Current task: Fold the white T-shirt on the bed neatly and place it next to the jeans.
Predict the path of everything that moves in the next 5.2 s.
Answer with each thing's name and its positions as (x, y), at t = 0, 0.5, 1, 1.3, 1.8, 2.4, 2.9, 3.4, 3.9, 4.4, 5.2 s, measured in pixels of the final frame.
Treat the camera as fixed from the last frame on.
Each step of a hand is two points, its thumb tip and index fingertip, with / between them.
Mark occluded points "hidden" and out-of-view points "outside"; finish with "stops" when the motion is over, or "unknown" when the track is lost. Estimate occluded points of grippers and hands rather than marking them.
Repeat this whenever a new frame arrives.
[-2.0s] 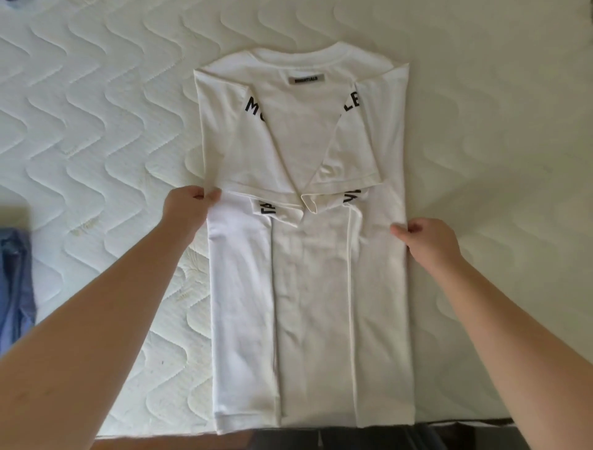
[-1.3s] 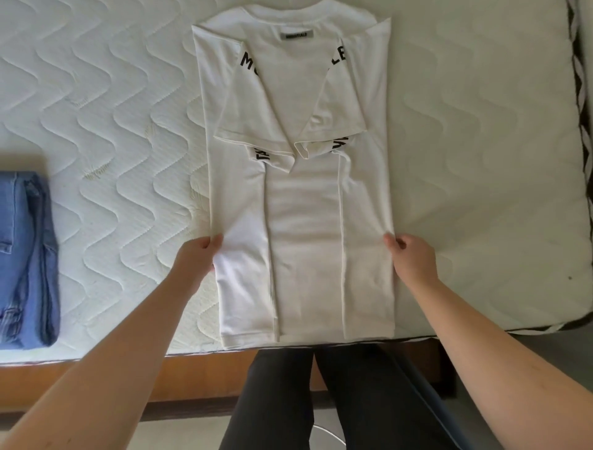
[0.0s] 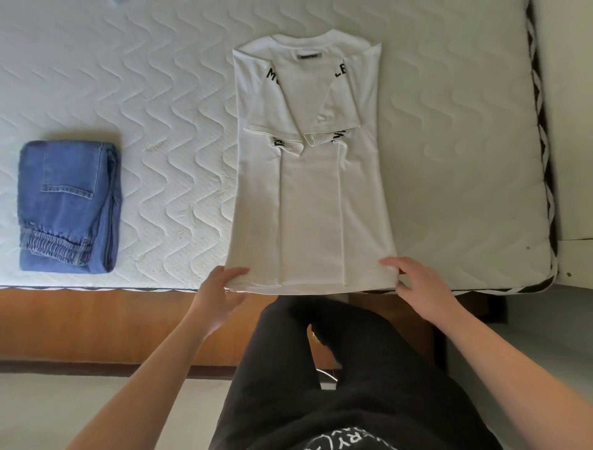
white T-shirt with black lettering: (309, 167) (310, 205) (291, 157) (289, 142) (305, 148) (311, 159) (310, 163) (311, 166) (307, 125) outside (306, 121)
left hand: (245, 297)/(250, 273) (218, 307)/(223, 303) (210, 205)/(217, 199) (213, 145)/(227, 128) (241, 101)/(253, 96) (271, 104)/(270, 101) (271, 104)/(264, 98) (273, 109)/(267, 99) (268, 79)/(260, 72) (229, 17)/(222, 14) (244, 162)/(229, 155)
right hand: (395, 285)/(378, 264) (425, 289)/(430, 277) (406, 189)/(391, 174) (392, 131)/(371, 113) (367, 86)/(356, 79) (338, 96)/(339, 92) (344, 96)/(347, 91) (343, 104)/(350, 95) (359, 75)/(358, 68) (388, 14)/(371, 1) (372, 168)/(380, 176)

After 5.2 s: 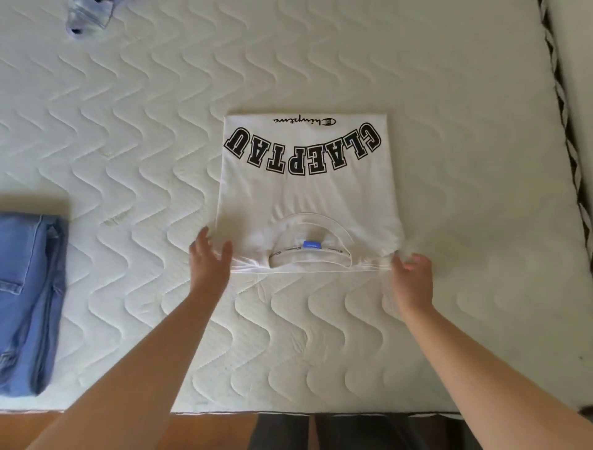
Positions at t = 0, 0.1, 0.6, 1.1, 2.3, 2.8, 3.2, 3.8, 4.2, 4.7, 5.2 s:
white T-shirt with black lettering: (309, 193) (308, 193) (314, 198) (352, 226) (382, 247) (386, 244) (384, 246) (473, 280) outside hidden hidden
left hand: (229, 243)/(209, 231) (226, 236)/(212, 238) (242, 258)/(235, 258) (344, 322)/(335, 318) (450, 214)/(475, 205) (456, 219)/(460, 205) (449, 219)/(449, 204) (454, 187)/(448, 178) (277, 421)/(304, 358) unknown
right hand: (391, 254)/(399, 260) (381, 249)/(385, 270) (391, 246)/(391, 246) (465, 231)/(466, 230) (392, 319)/(400, 337) (390, 324)/(389, 330) (381, 322)/(376, 322) (550, 366)/(541, 348) unknown

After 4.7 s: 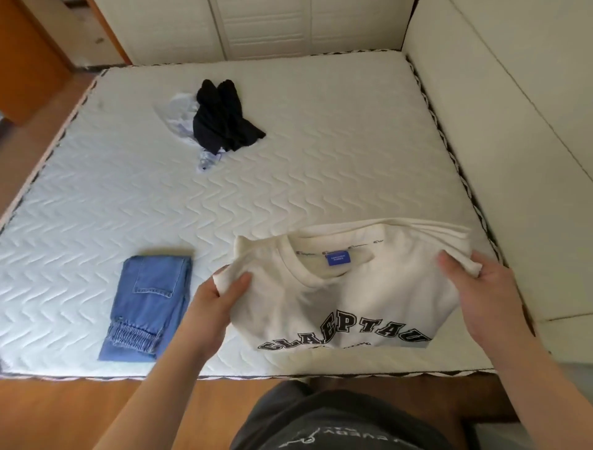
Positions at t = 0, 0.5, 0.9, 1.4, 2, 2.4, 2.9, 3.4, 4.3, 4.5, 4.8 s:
white T-shirt with black lettering: (345, 292) (205, 342) outside outside outside outside outside outside outside outside outside
left hand: (253, 275)/(255, 267) (88, 398)/(97, 379) outside outside outside outside outside outside outside outside outside
right hand: (441, 253)/(439, 258) (280, 262)/(276, 270) (67, 339)/(61, 346) outside outside outside outside outside outside outside outside

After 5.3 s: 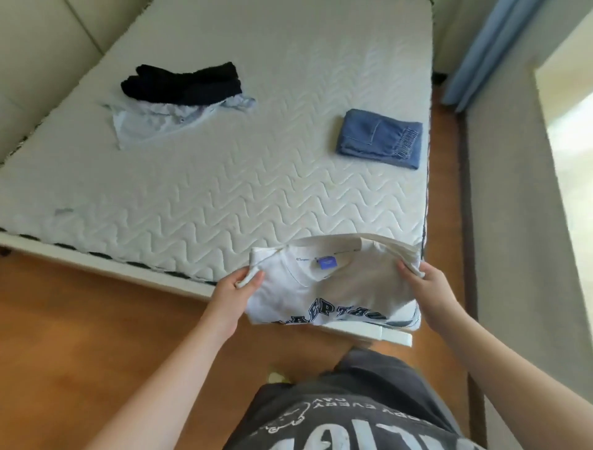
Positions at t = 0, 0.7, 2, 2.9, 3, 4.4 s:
white T-shirt with black lettering: (332, 284) (376, 274) (363, 227) stops
left hand: (265, 269)/(264, 267) (329, 248)/(332, 249) (331, 175)/(334, 173) (328, 198)/(325, 202) (329, 210)/(324, 211) (337, 239)/(327, 220)
right hand: (398, 262)/(391, 263) (437, 269)/(430, 273) (408, 184)/(408, 188) (405, 217)/(412, 225) (404, 223)/(411, 233) (380, 244)/(395, 233)

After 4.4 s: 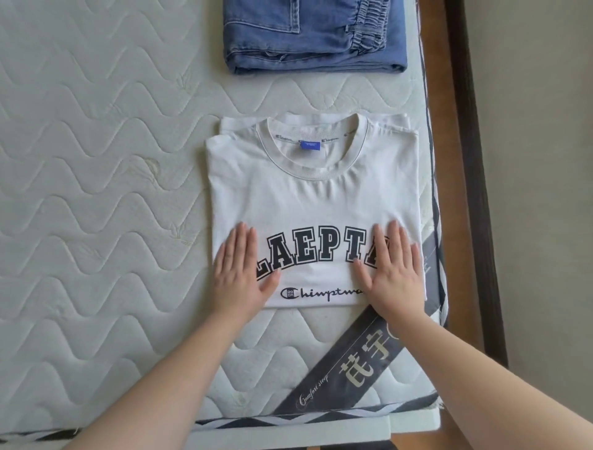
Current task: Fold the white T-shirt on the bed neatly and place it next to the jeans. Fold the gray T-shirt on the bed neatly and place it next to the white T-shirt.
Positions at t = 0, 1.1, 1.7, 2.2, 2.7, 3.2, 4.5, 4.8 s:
white T-shirt with black lettering: (315, 213) (320, 182) stops
left hand: (274, 269)/(248, 233) outside/(260, 410) unknown
right hand: (358, 259)/(381, 226) (454, 449)/(467, 415) unknown

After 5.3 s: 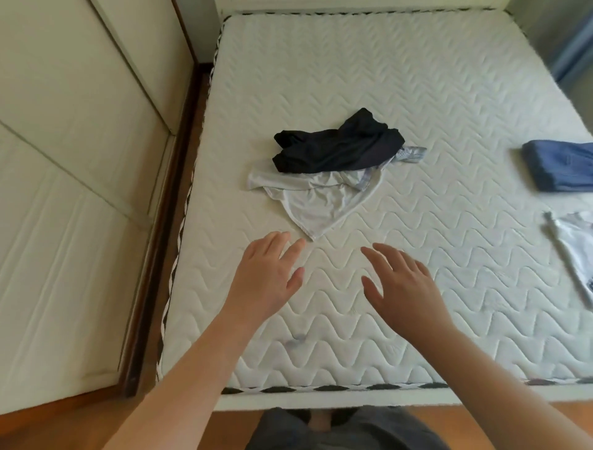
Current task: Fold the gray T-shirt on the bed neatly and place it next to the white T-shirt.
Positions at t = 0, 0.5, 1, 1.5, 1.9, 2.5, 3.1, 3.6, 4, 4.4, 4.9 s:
gray T-shirt with plaid trim: (322, 197) (322, 197) (322, 197) (318, 196) (325, 214) (334, 240) (349, 184) (339, 248) (322, 272) (315, 269) (317, 274)
left hand: (298, 266)/(295, 244) (304, 234)/(303, 223) (315, 243)/(318, 222) (311, 229)/(312, 224) (316, 247)/(321, 244) (329, 250)/(328, 244) (346, 118)/(336, 137) (351, 169)/(334, 182) (366, 178)/(329, 208) (336, 192)/(332, 202) (345, 206)/(329, 223)
right hand: (367, 276)/(369, 253) (352, 232)/(356, 204) (330, 233)/(331, 211) (338, 217)/(334, 205) (350, 237)/(344, 227) (365, 250)/(358, 242) (396, 146)/(387, 152) (395, 206)/(382, 209) (354, 212)/(350, 211) (357, 202)/(348, 203) (347, 200)/(337, 198)

